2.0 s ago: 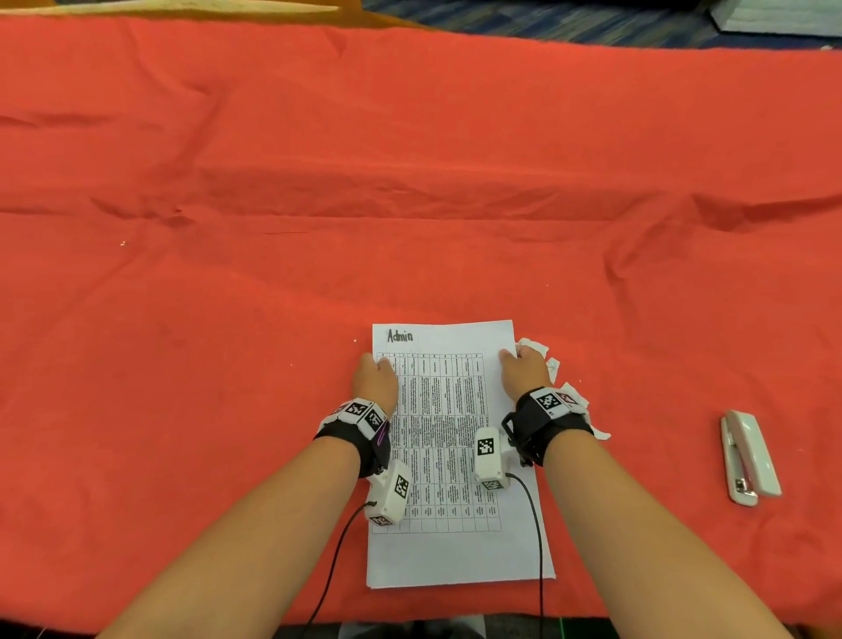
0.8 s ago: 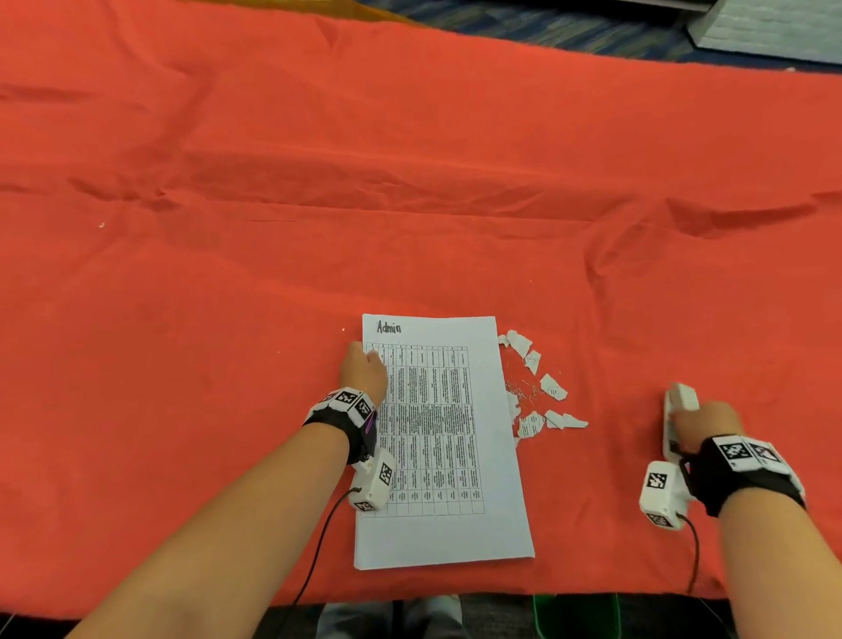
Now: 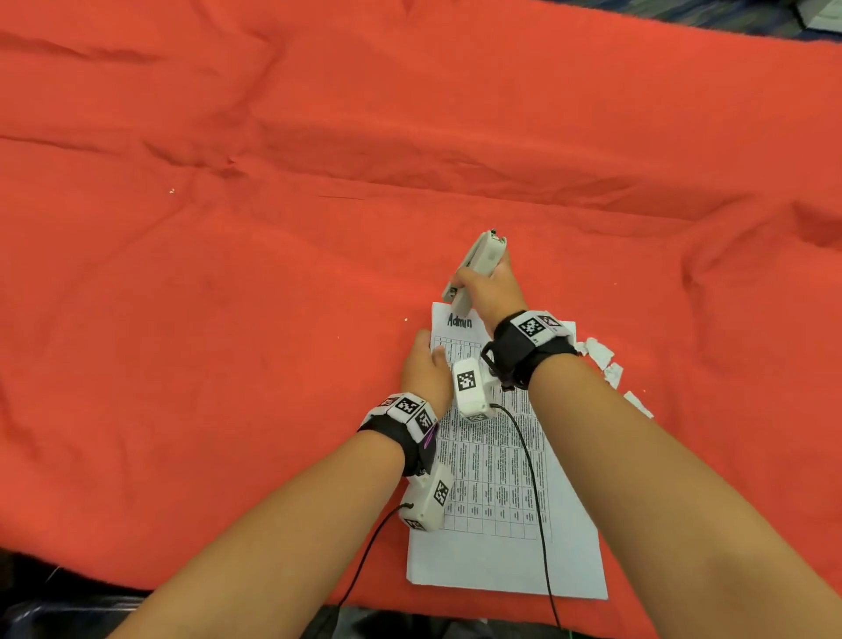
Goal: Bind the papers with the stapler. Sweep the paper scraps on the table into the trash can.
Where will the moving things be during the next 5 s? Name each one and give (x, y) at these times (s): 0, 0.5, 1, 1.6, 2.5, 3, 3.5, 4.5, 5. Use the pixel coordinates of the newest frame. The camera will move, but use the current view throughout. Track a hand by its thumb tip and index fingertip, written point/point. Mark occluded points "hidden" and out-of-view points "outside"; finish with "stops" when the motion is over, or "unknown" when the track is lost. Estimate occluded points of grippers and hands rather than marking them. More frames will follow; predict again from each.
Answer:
stack of printed papers labeled Admin: (504, 448) (505, 448) (508, 452) (513, 451) (362, 374) (308, 390) stops
white stapler: (476, 271) (461, 276) (459, 272) (466, 272) (755, 400) (718, 421) (725, 427) stops
left hand: (438, 346)/(444, 340) (437, 348)/(443, 323) (446, 354)/(452, 334) (445, 427)/(446, 409) (297, 391)/(309, 384) (247, 395)/(241, 392) unknown
right hand: (455, 275)/(473, 256) (439, 246)/(450, 258) (441, 248)/(458, 265) (446, 253)/(463, 267) (739, 391)/(743, 395) (703, 419)/(713, 406) unknown

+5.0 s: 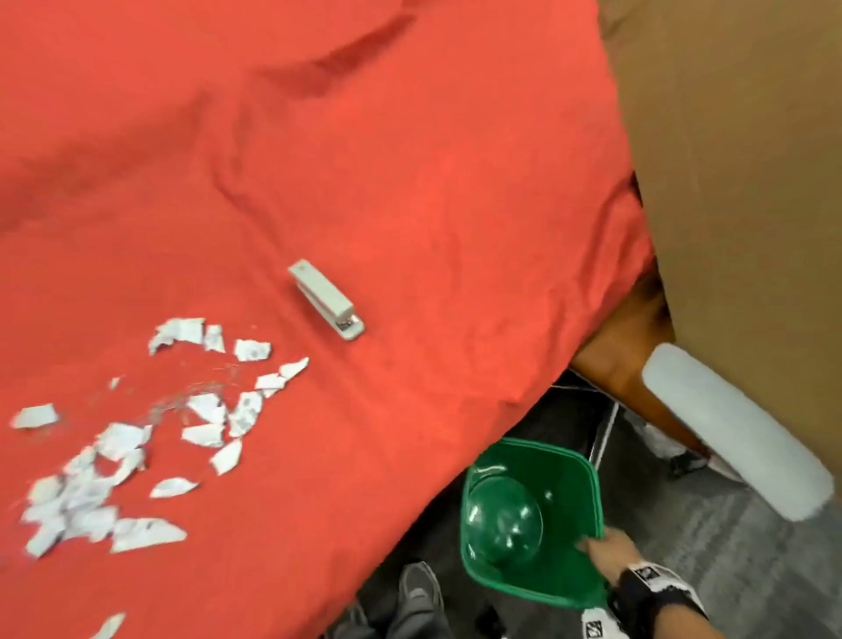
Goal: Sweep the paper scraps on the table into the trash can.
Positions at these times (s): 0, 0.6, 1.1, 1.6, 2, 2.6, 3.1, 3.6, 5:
pile of torn paper scraps: (151, 441) (151, 441) (151, 441) (152, 439) (180, 441) (155, 440) (201, 417) (195, 408) (219, 410)

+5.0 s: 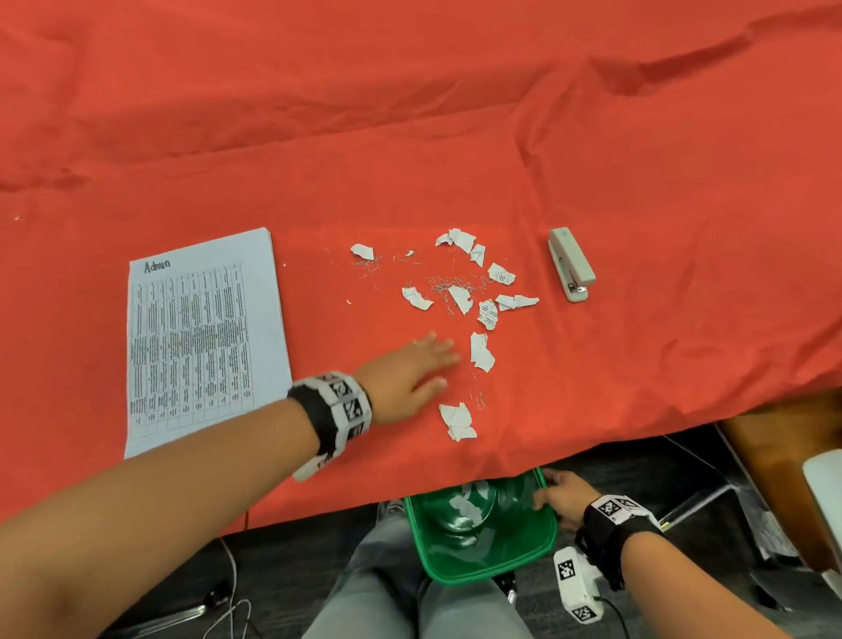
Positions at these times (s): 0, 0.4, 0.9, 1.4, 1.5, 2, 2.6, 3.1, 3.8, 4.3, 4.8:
green trash can: (480, 520) (483, 519) (482, 519) (483, 518) (483, 516) (484, 521) (492, 521) (489, 516) (491, 516) (494, 521) (496, 526)
pile of torn paper scraps: (471, 303) (469, 307) (469, 317) (469, 315) (470, 317) (473, 323) (474, 332) (470, 334) (471, 334) (484, 337) (476, 348)
left hand: (445, 382)/(460, 352) (435, 339)/(428, 298) (353, 282)/(337, 251) (431, 368)/(441, 335) (421, 319)/(428, 295) (439, 365)/(444, 323) (426, 290)/(425, 256) (360, 294)/(346, 260) (457, 325)/(445, 280) (470, 382)/(474, 343) (462, 262)/(463, 233)
right hand: (531, 512)/(528, 483) (530, 503)/(532, 478) (530, 502)/(530, 483) (532, 504)/(531, 492) (531, 501)/(533, 489) (538, 512)/(537, 489) (547, 514)/(538, 488) (545, 504)/(533, 483) (551, 516)/(535, 489) stops

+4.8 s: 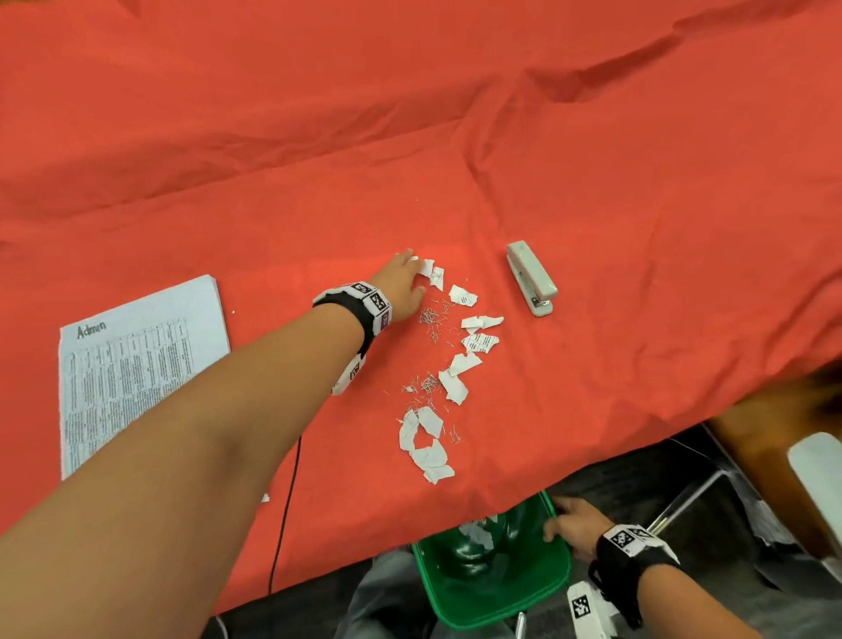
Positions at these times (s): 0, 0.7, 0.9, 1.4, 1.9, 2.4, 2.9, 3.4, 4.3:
pile of torn paper scraps: (447, 374) (452, 394) (451, 394) (451, 401) (463, 415) (461, 420) (451, 434) (451, 432) (437, 461)
left hand: (421, 287)/(419, 257) (445, 302)/(440, 275) (448, 316)/(440, 285) (471, 315)/(471, 298) (471, 401)/(471, 389) (464, 412)/(470, 382) (500, 355)/(500, 323) (459, 344)/(456, 311) (508, 579)/(511, 530)

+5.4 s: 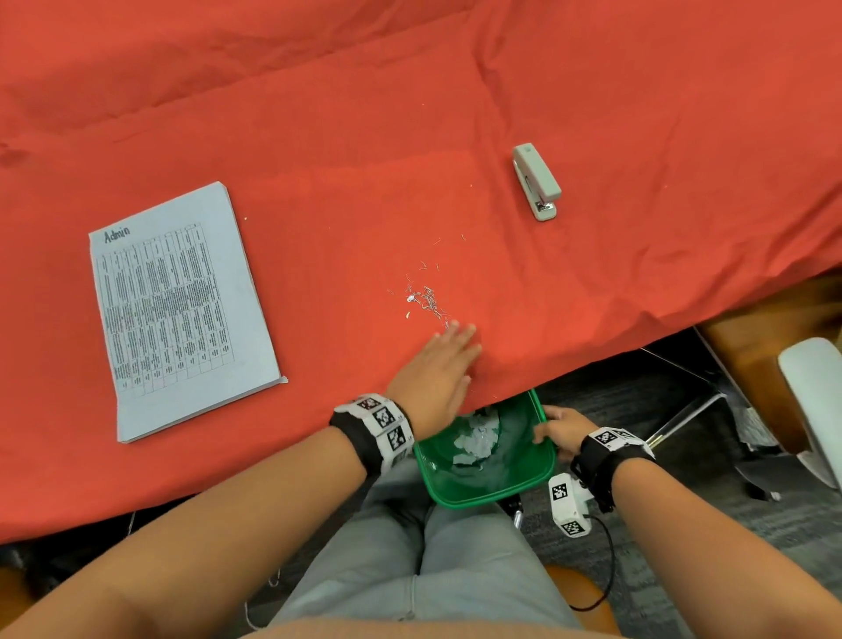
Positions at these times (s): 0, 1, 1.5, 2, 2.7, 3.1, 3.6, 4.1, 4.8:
left hand: (470, 377)/(481, 343) (449, 345)/(435, 291) (461, 304)/(457, 269) (482, 389)/(489, 345) (483, 357)/(489, 307) (472, 306)/(470, 261) (425, 316)/(408, 274) (483, 430)/(483, 370) (468, 446)/(487, 402)

